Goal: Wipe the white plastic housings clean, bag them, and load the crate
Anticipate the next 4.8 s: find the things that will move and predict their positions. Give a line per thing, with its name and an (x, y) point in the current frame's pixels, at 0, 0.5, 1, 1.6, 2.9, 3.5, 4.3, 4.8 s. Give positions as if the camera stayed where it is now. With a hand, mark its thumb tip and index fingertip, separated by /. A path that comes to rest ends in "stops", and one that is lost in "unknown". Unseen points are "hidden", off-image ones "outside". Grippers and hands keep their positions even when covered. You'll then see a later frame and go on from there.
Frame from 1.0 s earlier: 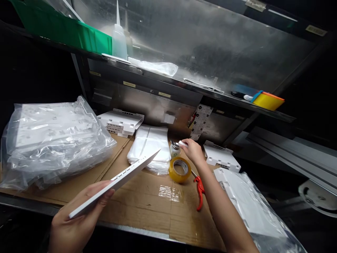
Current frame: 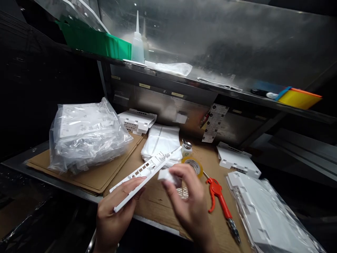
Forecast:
white plastic housing: (146, 176) (155, 184) (157, 188) (159, 190) (162, 179) (158, 181) (142, 185) (148, 194)
small white wiping cloth: (168, 176) (166, 190) (166, 198) (176, 192) (164, 220) (157, 218) (200, 192) (208, 177)
left hand: (140, 191)/(144, 183) (145, 203)/(157, 195) (147, 204)/(156, 200) (147, 208)/(157, 203) (151, 177)/(147, 163) (148, 177)/(143, 161) (115, 170)/(130, 179) unknown
right hand: (167, 181)/(167, 175) (169, 195)/(167, 187) (171, 199)/(171, 193) (180, 194)/(178, 189) (166, 225)/(165, 215) (158, 223)/(154, 216) (204, 198)/(200, 189) (213, 182)/(211, 174)

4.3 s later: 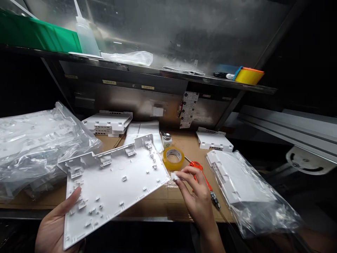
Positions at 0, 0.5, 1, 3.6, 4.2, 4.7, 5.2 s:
white plastic housing: (115, 186) (124, 193) (132, 200) hidden hidden (181, 188) (205, 181)
small white wiping cloth: (175, 176) (178, 161) (181, 158) (173, 159) (173, 159) hidden hidden
orange air blow gun: (203, 176) (203, 176) (203, 176) hidden (198, 166) (194, 162) hidden
clear plastic bag: (143, 132) (143, 132) (143, 132) (143, 132) (143, 132) (143, 132) (148, 141)
right hand: (179, 181)/(174, 174) (184, 164)/(180, 157) (184, 161)/(182, 156) unknown

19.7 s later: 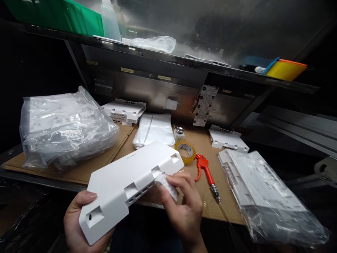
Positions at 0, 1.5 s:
small white wiping cloth: (166, 186) (139, 205)
right hand: (166, 184)/(167, 179) (138, 203)/(135, 199)

